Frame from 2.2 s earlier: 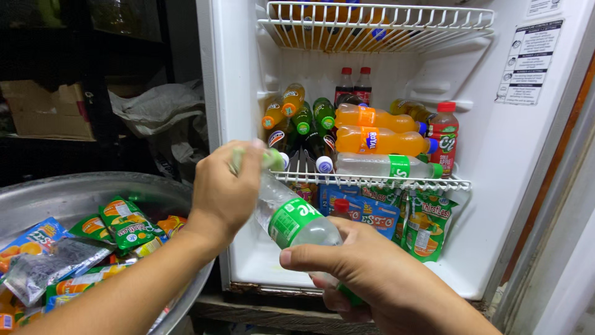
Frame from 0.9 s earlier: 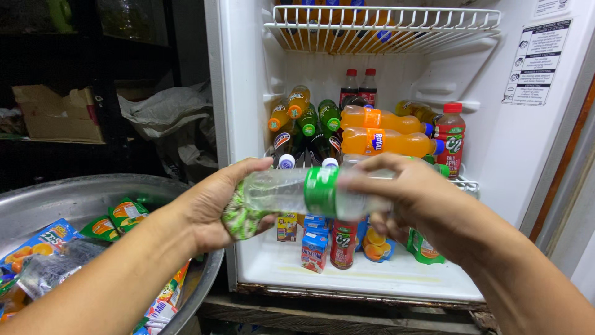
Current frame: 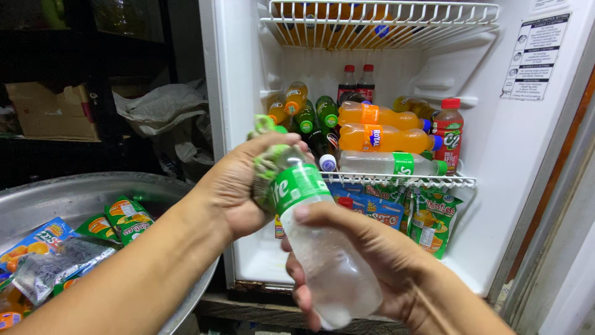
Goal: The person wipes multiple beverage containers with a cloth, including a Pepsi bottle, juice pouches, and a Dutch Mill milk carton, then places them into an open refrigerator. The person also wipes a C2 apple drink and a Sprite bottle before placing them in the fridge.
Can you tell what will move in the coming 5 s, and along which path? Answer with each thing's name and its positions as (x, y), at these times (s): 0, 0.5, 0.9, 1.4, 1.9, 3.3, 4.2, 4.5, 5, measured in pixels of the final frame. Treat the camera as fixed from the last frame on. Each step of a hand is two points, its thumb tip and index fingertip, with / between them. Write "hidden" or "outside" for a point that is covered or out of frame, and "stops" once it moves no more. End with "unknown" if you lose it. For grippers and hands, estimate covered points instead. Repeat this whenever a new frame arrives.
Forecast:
clear Sprite bottle with green cap: (316, 228) (310, 245) (311, 243) (309, 254) (349, 186) (366, 198) (361, 255) (320, 195) (339, 180)
green and white cloth: (268, 163) (275, 184) (284, 186) (234, 181) (244, 213) (370, 197) (288, 194) (253, 219) (259, 203)
left hand: (295, 137)/(297, 141) (297, 165)/(294, 169) (314, 178)/(309, 180) (272, 160)/(267, 181) (299, 173)/(299, 214) (375, 204)/(377, 178) (327, 177)/(326, 193) (281, 177)/(290, 194) (276, 156)/(293, 171)
right hand: (307, 214)/(288, 245) (276, 259)/(312, 252) (288, 258)/(314, 248) (287, 247)/(300, 285) (335, 210)/(370, 133) (386, 149)/(353, 159) (340, 196)/(312, 242) (374, 143)/(319, 168) (390, 138)/(364, 160)

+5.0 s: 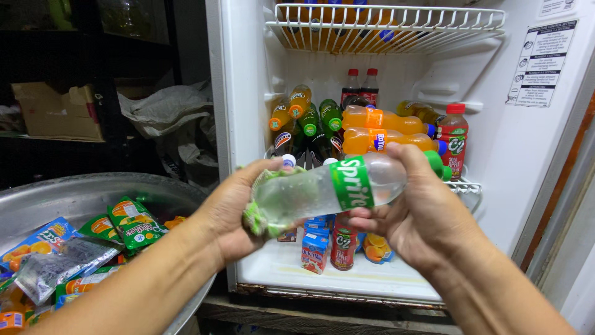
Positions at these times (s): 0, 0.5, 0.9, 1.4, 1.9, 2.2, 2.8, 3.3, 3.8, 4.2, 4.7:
clear Sprite bottle with green cap: (342, 185) (350, 227) (356, 217) (317, 230) (322, 239) (341, 238) (323, 199) (322, 98) (305, 127) stops
green and white cloth: (262, 207) (324, 221) (325, 226) (272, 146) (251, 169) (292, 193) (282, 170) (166, 122) (83, 152) (43, 227) (116, 258)
left hand: (279, 160)/(296, 176) (367, 219)/(371, 232) (377, 190)/(381, 200) (306, 88)/(302, 123) (259, 118)/(275, 130) (313, 158)/(304, 170) (306, 117)/(313, 142) (169, 60)/(185, 88) (82, 106)/(94, 125) (62, 195)/(66, 202) (141, 237)/(136, 245)
right hand: (394, 145)/(368, 166) (380, 147)/(361, 156) (382, 126)/(356, 138) (297, 239)/(292, 227) (289, 274)/(301, 246) (305, 262)/(313, 242) (294, 198)/(302, 222) (302, 109)/(306, 97) (284, 142)/(308, 123) (298, 126)/(332, 120) (204, 228)/(205, 233)

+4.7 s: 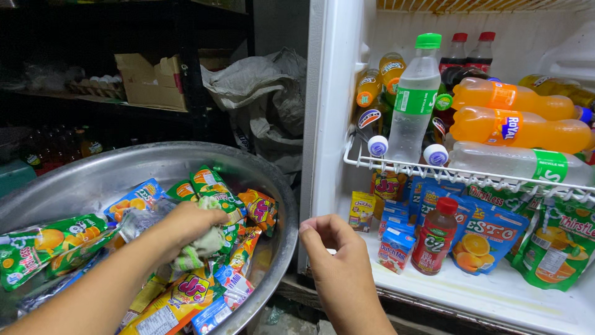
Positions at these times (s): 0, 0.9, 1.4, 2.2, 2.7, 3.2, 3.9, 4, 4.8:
green and white cloth: (203, 238) (172, 308) (221, 202) (454, 171) (516, 189) (491, 173) outside outside outside
yellow juice pouch: (177, 302) (229, 255) (273, 214) (496, 241) (529, 262) (565, 285) (582, 190) (579, 230) outside
left hand: (227, 219)/(221, 226) (197, 333)/(182, 313) (278, 172)/(278, 194) (457, 180)/(454, 175) (568, 181)/(537, 149) (518, 179)/(482, 167) outside outside outside
right hand: (305, 227)/(303, 231) (326, 243)/(315, 253) (333, 202)/(301, 212) (555, 209)/(482, 203) (582, 200)/(518, 206) outside/(537, 209) outside outside/(575, 190) outside

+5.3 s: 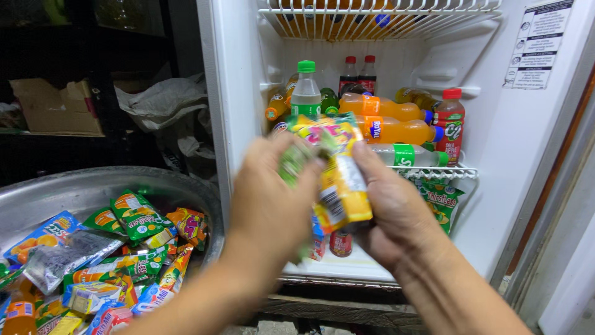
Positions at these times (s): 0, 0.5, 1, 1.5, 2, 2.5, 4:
green and white cloth: (299, 166) (275, 180) (294, 176) (307, 161) (286, 167) (294, 189) (315, 174)
yellow juice pouch: (335, 172) (312, 185) (315, 216) (323, 214) (317, 204) (320, 218) (343, 187)
left hand: (325, 153)/(306, 140) (260, 133)/(292, 147) (286, 139)/(285, 135) (290, 157)/(295, 121) (298, 156)/(295, 148) (319, 162)/(309, 162) (332, 181)/(324, 149)
right hand: (359, 138)/(326, 143) (331, 160)/(316, 165) (311, 158)/(282, 174) (329, 161)/(296, 166) (329, 162)/(298, 168) (329, 171)/(300, 176) (357, 148)/(320, 155)

